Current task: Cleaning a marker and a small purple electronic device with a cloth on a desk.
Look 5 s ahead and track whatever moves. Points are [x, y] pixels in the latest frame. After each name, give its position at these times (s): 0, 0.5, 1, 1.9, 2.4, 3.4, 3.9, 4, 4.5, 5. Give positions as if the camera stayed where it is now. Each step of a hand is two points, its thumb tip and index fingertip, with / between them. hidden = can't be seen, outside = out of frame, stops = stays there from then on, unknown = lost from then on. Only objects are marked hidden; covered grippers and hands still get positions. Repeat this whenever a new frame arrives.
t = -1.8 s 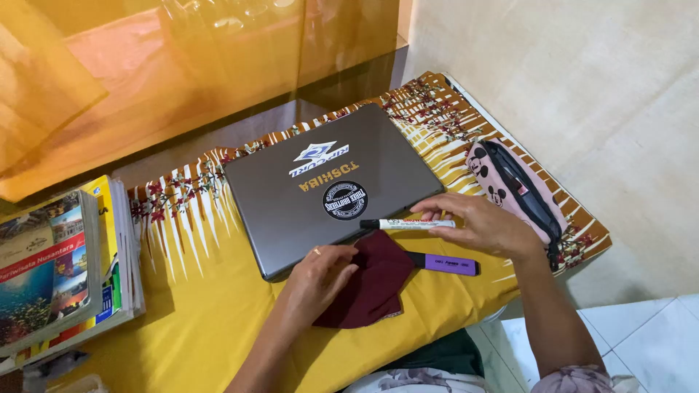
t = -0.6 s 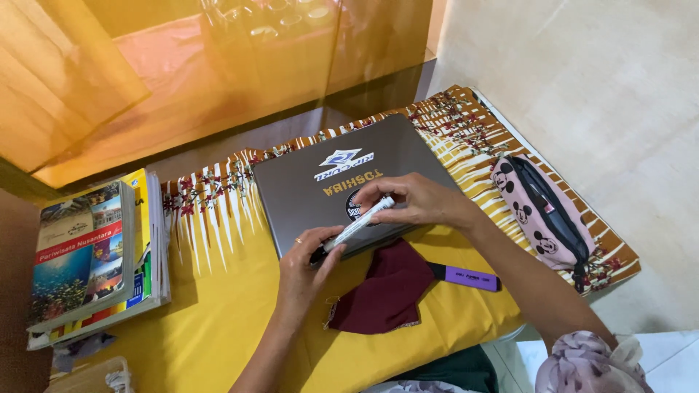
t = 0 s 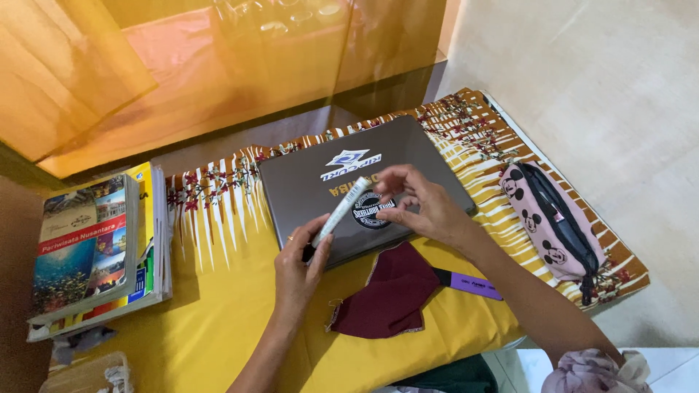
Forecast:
white marker with black cap: [339, 216] [322, 209] [318, 206] [334, 211] [344, 243] [355, 229] [355, 227] [355, 227] [342, 231] [340, 227]
maroon cloth: [387, 293] [375, 308] [371, 302] [382, 208] [362, 219] [379, 212] [381, 212] [384, 212] [373, 218] [384, 212]
left hand: [330, 237]/[325, 218] [318, 230]/[313, 213] [313, 229]/[309, 211] [325, 238]/[326, 213] [345, 251]/[346, 226] [352, 253]/[350, 221] [351, 254]/[346, 233] [352, 255]/[346, 233] [341, 246]/[338, 225] [336, 243]/[332, 219]
right hand: [382, 216]/[382, 179] [389, 331]/[353, 293] [372, 296]/[360, 286] [383, 208]/[376, 180] [367, 238]/[348, 216] [383, 215]/[366, 191] [384, 211]/[367, 192] [386, 211]/[370, 189] [376, 222]/[358, 200] [388, 210]/[380, 176]

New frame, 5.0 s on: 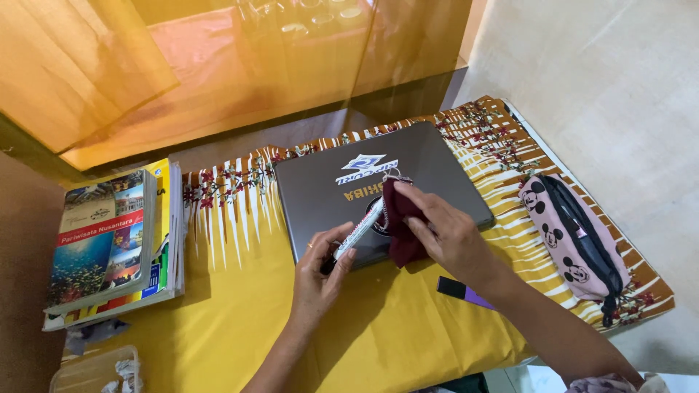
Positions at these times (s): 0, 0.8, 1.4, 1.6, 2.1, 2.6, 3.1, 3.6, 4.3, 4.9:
white marker with black cap: [356, 235] [354, 238] [355, 239] [353, 239] [348, 235] [335, 241] [321, 234] [320, 232] [332, 234] [354, 238]
maroon cloth: [402, 222] [381, 240] [388, 243] [386, 245] [392, 246] [386, 254] stops
left hand: [352, 251]/[349, 226] [350, 249]/[355, 226] [350, 254]/[342, 227] [347, 252]/[338, 225] [339, 247]/[330, 221] [342, 247]/[340, 227] [321, 238]/[318, 215] [330, 238]/[316, 208] [333, 243]/[322, 213] [346, 247]/[353, 228]
right hand: [407, 221]/[401, 186] [392, 243]/[374, 220] [396, 240]/[379, 219] [391, 242]/[377, 222] [393, 237]/[382, 214] [388, 251]/[376, 228] [388, 252]/[379, 234] [386, 267]/[376, 249] [391, 254]/[389, 238] [381, 257]/[382, 241]

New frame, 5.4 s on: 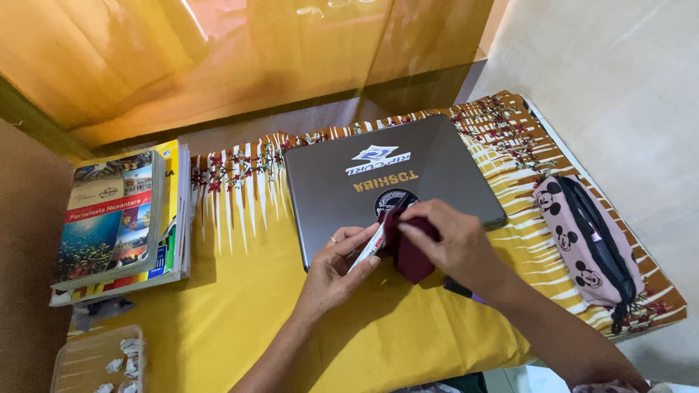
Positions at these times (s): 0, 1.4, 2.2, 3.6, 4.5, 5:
white marker with black cap: [375, 241] [379, 227] [377, 233] [377, 224] [372, 232] [364, 234]
maroon cloth: [408, 245] [416, 233] [407, 237] [417, 231] [408, 234] [397, 243]
left hand: [377, 262]/[378, 227] [358, 244]/[358, 219] [361, 245]/[367, 225] [365, 249]/[362, 220] [356, 245]/[352, 223] [352, 244]/[358, 231]
right hand: [405, 229]/[410, 216] [415, 215]/[410, 195] [408, 226]/[402, 207] [416, 217]/[412, 194] [408, 227]/[398, 207] [395, 244]/[383, 218]

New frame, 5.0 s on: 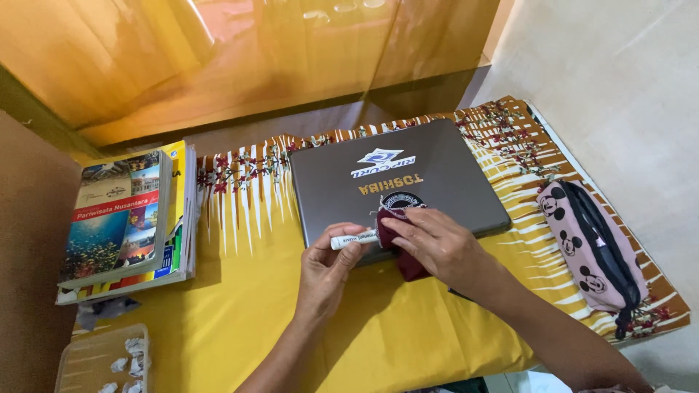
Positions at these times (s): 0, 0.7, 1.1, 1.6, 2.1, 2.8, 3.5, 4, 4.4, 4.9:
white marker with black cap: [369, 236] [382, 238] [382, 240] [378, 244] [378, 243] [378, 246] [380, 240] [393, 238] [398, 256] [384, 213]
maroon cloth: [402, 245] [411, 249] [414, 250] [412, 251] [412, 250] [408, 250] [413, 254] [434, 242] [438, 240] [429, 238]
left hand: [357, 246]/[363, 233] [367, 251]/[365, 223] [369, 256]/[364, 242] [371, 258]/[371, 242] [370, 256]/[368, 240] [373, 255]/[370, 236] [355, 244]/[355, 228] [366, 252]/[367, 234] [385, 273]/[391, 251] [360, 247]/[367, 228]
right hand: [399, 246]/[389, 220] [409, 245]/[401, 221] [411, 245]/[402, 223] [406, 254]/[400, 229] [406, 255]/[400, 231] [405, 261]/[400, 234] [402, 262]/[397, 226] [435, 220]/[432, 202] [444, 205]/[438, 186] [436, 212]/[432, 191]

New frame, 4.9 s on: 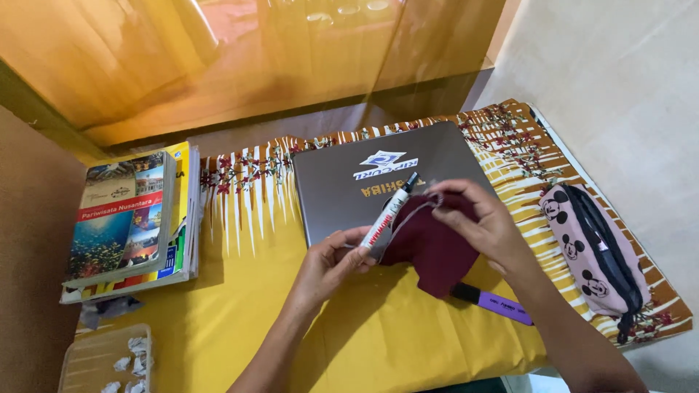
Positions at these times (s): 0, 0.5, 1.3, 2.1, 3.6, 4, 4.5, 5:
white marker with black cap: [388, 215] [377, 204] [371, 205] [383, 216] [389, 229] [392, 229] [396, 230] [401, 227]
maroon cloth: [433, 240] [411, 292] [396, 290] [409, 231] [423, 244] [415, 249] [414, 256] [417, 258]
left hand: [364, 249]/[370, 230] [357, 241]/[361, 225] [354, 237]/[359, 221] [364, 252]/[366, 234] [367, 261]/[370, 233] [367, 260]/[377, 239] [374, 270]/[377, 239] [368, 262]/[375, 244]
right hand: [439, 214]/[435, 193] [407, 275]/[400, 252] [410, 307]/[407, 294] [412, 208]/[409, 196] [420, 214]/[414, 202] [412, 221]/[402, 208] [408, 225]/[399, 218] [409, 229]/[399, 218]

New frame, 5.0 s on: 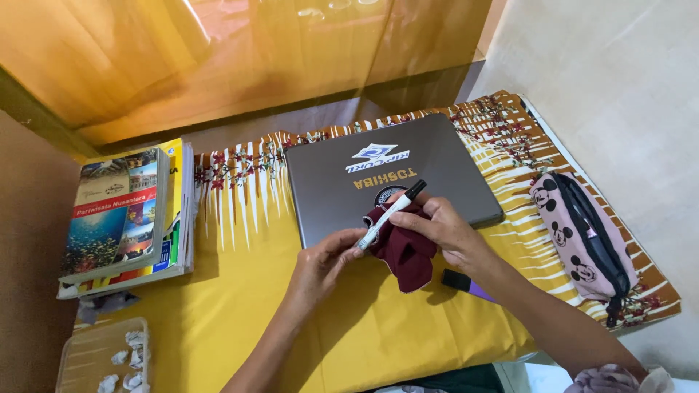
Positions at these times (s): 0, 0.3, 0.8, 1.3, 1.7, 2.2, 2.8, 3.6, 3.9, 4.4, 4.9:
white marker with black cap: [390, 216] [387, 220] [388, 218] [389, 218] [389, 219] [387, 220] [394, 216] [401, 209] [407, 207] [380, 236] [382, 244]
maroon cloth: [405, 247] [404, 247] [396, 254] [399, 253] [417, 238] [418, 238] [406, 253] [419, 246] [428, 244] [440, 232] [450, 227]
left hand: [358, 252]/[364, 233] [367, 260]/[366, 231] [358, 255]/[360, 230] [363, 256]/[365, 231] [360, 250]/[368, 229] [364, 257]/[368, 227] [364, 256]/[369, 230] [369, 253]/[376, 229] [381, 258]/[383, 228] [371, 256]/[378, 228] [378, 258]/[387, 229]
right hand: [397, 217]/[388, 207] [397, 217]/[391, 209] [389, 226]/[381, 216] [392, 224]/[384, 216] [410, 206]/[403, 198] [411, 203]/[405, 196] [397, 220]/[392, 215] [409, 212]/[405, 208] [419, 210]/[413, 206] [435, 199]/[425, 197] [447, 191]/[437, 189]

